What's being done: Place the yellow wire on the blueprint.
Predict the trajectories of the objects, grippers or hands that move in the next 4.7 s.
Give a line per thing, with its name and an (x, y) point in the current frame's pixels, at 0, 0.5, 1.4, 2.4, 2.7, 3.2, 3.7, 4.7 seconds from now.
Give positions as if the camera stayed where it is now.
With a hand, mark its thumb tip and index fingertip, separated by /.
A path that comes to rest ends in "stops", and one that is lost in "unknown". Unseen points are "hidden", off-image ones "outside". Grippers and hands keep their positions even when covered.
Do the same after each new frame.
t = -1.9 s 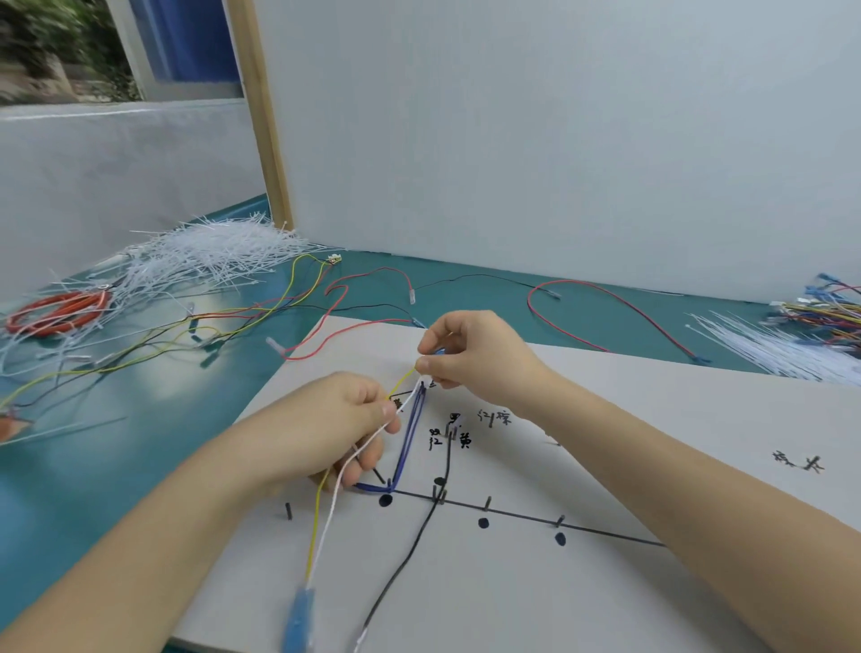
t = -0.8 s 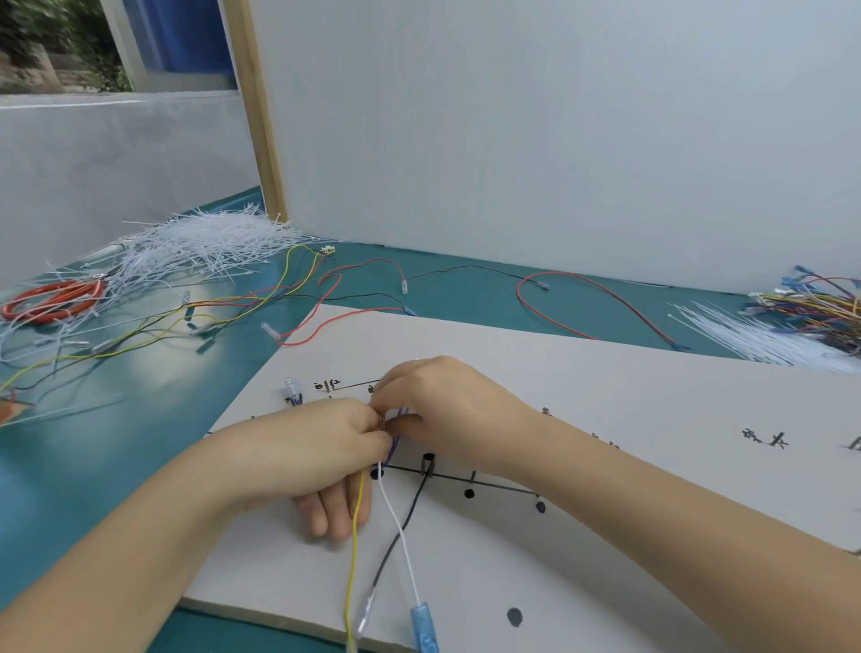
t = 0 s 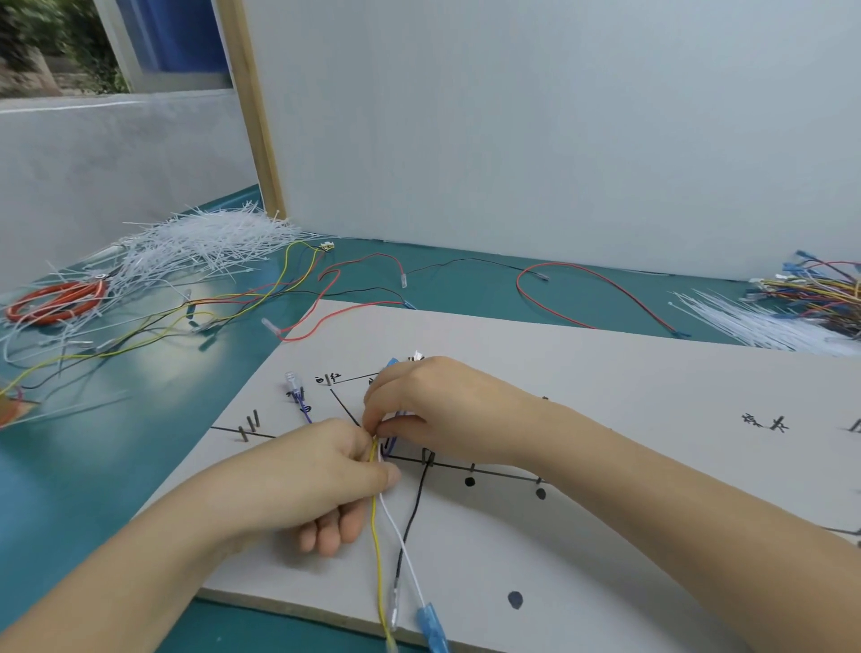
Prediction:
yellow and white wire: (375, 458) (374, 454) (376, 466) (386, 474) (395, 475) (366, 434) (379, 442) (407, 467)
left hand: (395, 464)/(370, 485) (413, 459)/(362, 472) (404, 489)/(375, 508) (349, 474)/(380, 487) (385, 489)/(401, 501) (282, 411)/(304, 415) (299, 384)/(314, 378) (410, 451)/(418, 446)
right hand: (379, 419)/(365, 426) (383, 408)/(364, 418) (390, 416)/(356, 434) (386, 436)/(370, 447) (397, 432)/(382, 446) (392, 435)/(392, 443) (419, 455)/(405, 462) (437, 479)/(418, 483)

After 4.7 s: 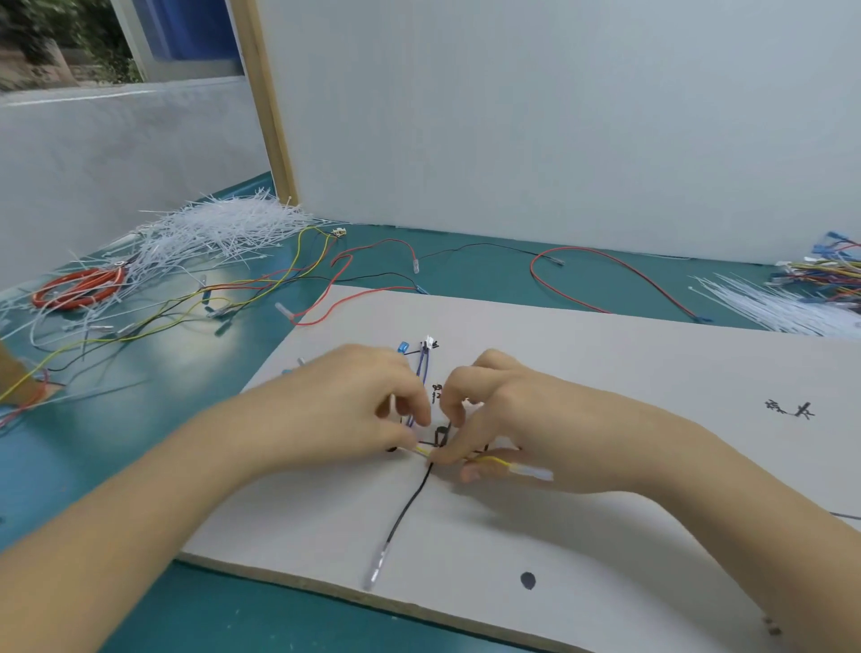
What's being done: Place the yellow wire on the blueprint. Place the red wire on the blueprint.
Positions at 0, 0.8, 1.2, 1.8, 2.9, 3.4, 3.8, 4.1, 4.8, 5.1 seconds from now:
yellow and white wire: (420, 450) (449, 443) (444, 446) (441, 452) (456, 413) (456, 409) (456, 408) (458, 408) (418, 447) (418, 447)
red wire: (568, 248) (568, 248) (568, 248) (568, 248) (568, 248) (553, 239) (547, 236) (556, 228) (613, 178) (672, 226)
left hand: (422, 434)/(431, 429) (452, 450)/(460, 413) (456, 464)/(472, 402) (463, 470)/(485, 409) (465, 429)/(486, 374) (462, 423)/(487, 380) (464, 422)/(487, 385) (466, 419)/(488, 390) (455, 371)/(480, 363) (463, 361)/(488, 359)
right hand: (450, 462)/(431, 466) (471, 375)/(477, 363) (449, 370)/(452, 361) (461, 370)/(435, 380) (616, 304)/(654, 300) (624, 309)/(623, 307) (628, 306)/(634, 307) (641, 273)/(636, 279) (500, 326)/(498, 316) (484, 361)/(494, 350)

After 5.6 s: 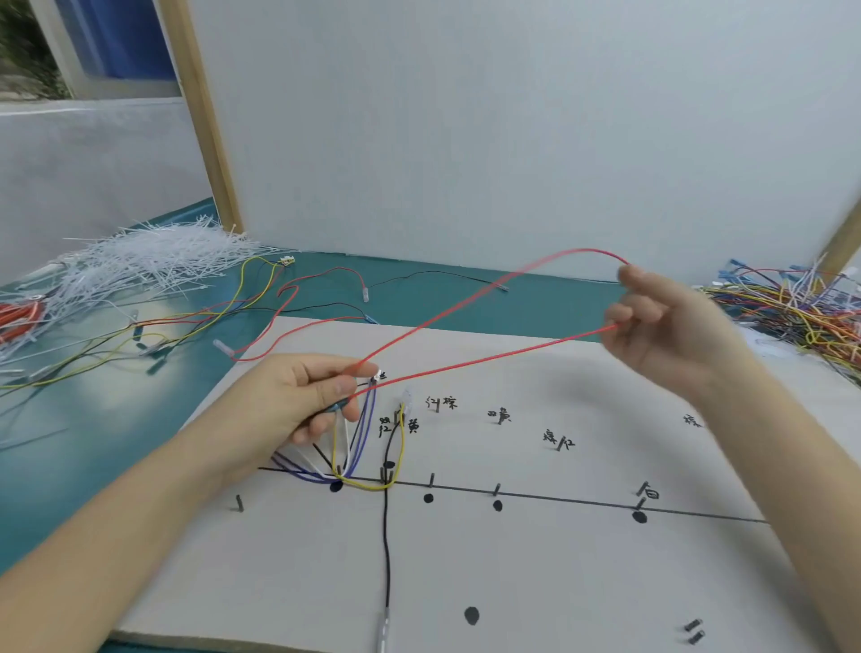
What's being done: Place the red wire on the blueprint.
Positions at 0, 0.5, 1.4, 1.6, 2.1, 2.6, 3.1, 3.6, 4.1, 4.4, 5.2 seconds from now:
red wire: (623, 263) (603, 321) (590, 335) (576, 359) (598, 411) (572, 471) (569, 470) (586, 490) (568, 537) (590, 510) (602, 501)
left hand: (354, 378)/(378, 369) (306, 339)/(320, 340) (314, 374)/(324, 341) (321, 377)/(326, 344) (314, 363)/(324, 346) (197, 433)/(219, 426) (204, 442)/(214, 428) (198, 455)/(217, 444) (307, 425)/(316, 429) (367, 475)/(373, 474) (365, 480)/(371, 483)
right hand: (618, 269)/(615, 275) (607, 325)/(581, 321) (588, 348)/(569, 314) (568, 338)/(551, 308) (406, 384)/(356, 361) (326, 453)/(299, 456) (330, 431)/(307, 441) (338, 456)/(316, 466) (470, 479)/(461, 500) (520, 489)/(511, 496) (616, 489)/(589, 476)

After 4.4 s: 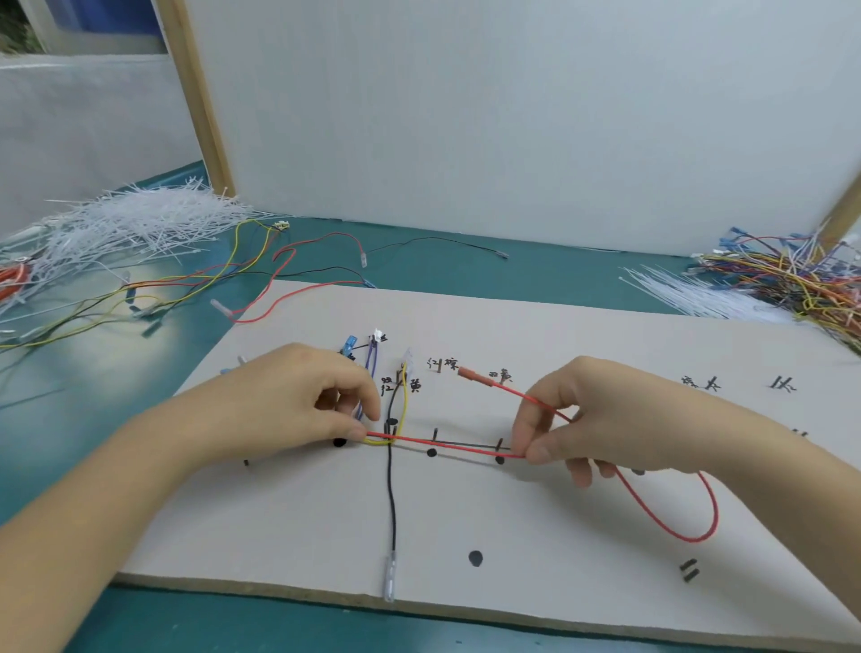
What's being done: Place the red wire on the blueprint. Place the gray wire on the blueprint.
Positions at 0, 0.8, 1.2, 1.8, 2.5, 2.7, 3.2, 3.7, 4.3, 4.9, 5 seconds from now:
red wire: (592, 460) (602, 454) (614, 457) stops
red and gray branched wire: (281, 267) (281, 267) (281, 267) (281, 267) (281, 267) (298, 271) (461, 230) (504, 269) (540, 250) (538, 265) (550, 249)
left hand: (370, 432)/(376, 429) (368, 437)/(374, 439) (366, 437)/(374, 440) (367, 436)/(375, 439) (320, 276)/(301, 239) (296, 294)/(282, 283) (445, 261)/(454, 264) (479, 272)/(488, 277) (445, 285)/(459, 299) (517, 293)/(520, 282) (517, 290)/(508, 299)
right hand: (522, 444)/(513, 450) (615, 445)/(589, 432) (635, 336)/(666, 256) (648, 449)/(633, 434) (642, 381)/(621, 395) (631, 382)/(611, 397) (608, 362)/(592, 300) (517, 315)/(513, 317) (569, 305)/(580, 310) (590, 254)/(579, 287) (588, 252)/(573, 277)

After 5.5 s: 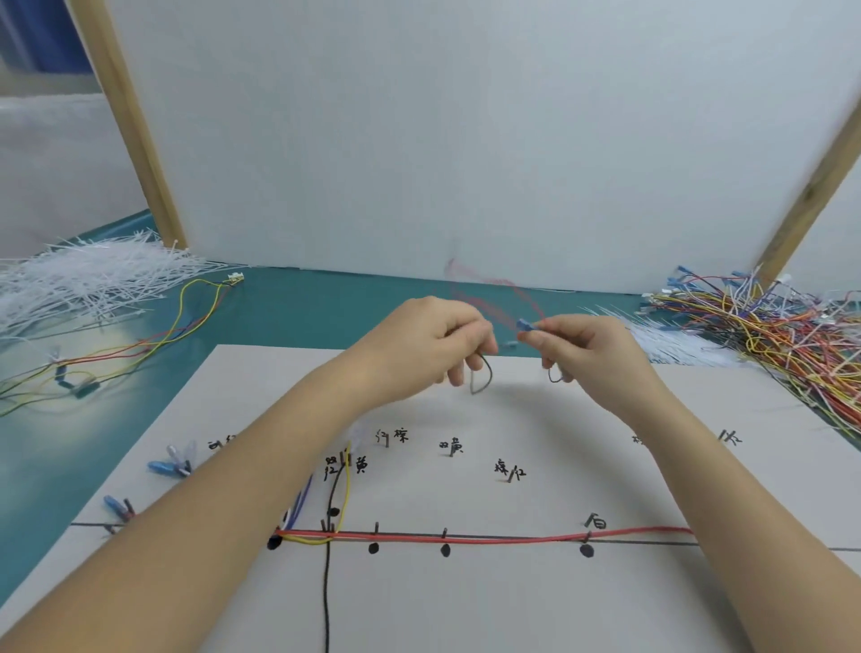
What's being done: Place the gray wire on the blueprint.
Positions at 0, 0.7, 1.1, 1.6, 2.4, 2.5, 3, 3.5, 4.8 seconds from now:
red and gray branched wire: (504, 316) (490, 277) (470, 344) (420, 365) (475, 329) (481, 336) (482, 421) (485, 424) outside
left hand: (489, 331)/(491, 354) (346, 231)/(361, 242) (320, 303)/(331, 306) (351, 300)/(361, 289) (382, 297)/(386, 302) (386, 301)/(391, 302) (440, 338)/(448, 333) (431, 334)/(436, 330) (269, 547)/(285, 565)
right hand: (522, 333)/(519, 343) (609, 289)/(595, 293) (579, 346)/(573, 340) (535, 345)/(545, 267) (527, 336)/(519, 345) (531, 345)/(523, 342) (462, 357)/(448, 357) (477, 359)/(468, 369) outside

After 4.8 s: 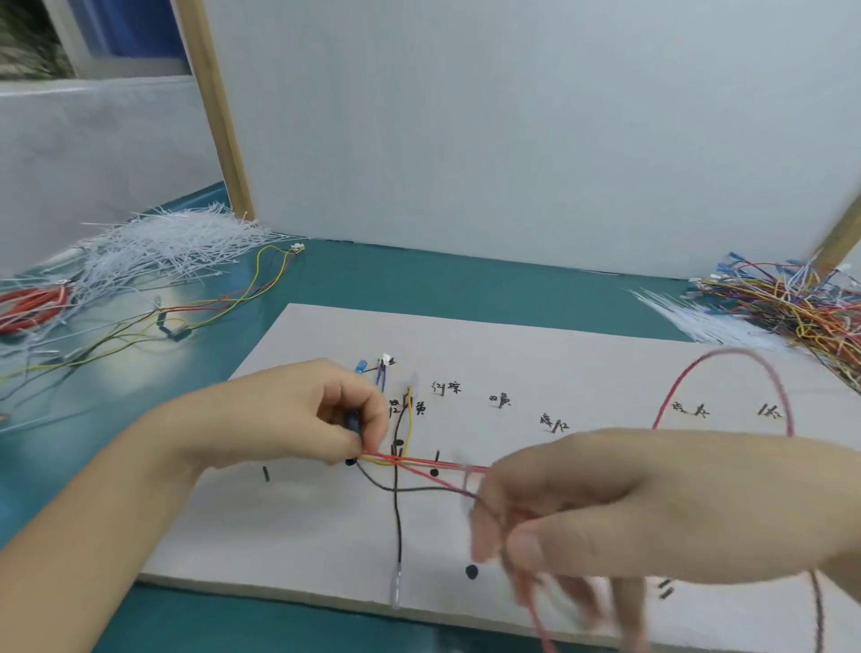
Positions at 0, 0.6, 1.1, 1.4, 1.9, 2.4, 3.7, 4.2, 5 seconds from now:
red and gray branched wire: (491, 505) (519, 459) (432, 466) (443, 461) (449, 444) (439, 483) (470, 477) (435, 412) (394, 401)
left hand: (356, 453)/(373, 463) (271, 470)/(288, 465) (290, 480)/(292, 479) (301, 468)/(285, 475) (325, 439)/(329, 443) (341, 444)/(349, 452) (260, 477)/(272, 481) (337, 466)/(318, 471) (316, 452)/(316, 460)
right hand: (496, 542)/(480, 560) (399, 476)/(350, 471) (433, 441)/(404, 439) (463, 439)/(435, 457) (476, 422)/(434, 448) (424, 521)/(473, 529) (479, 461)/(449, 484) (474, 396)/(452, 415) (404, 382)/(407, 381)

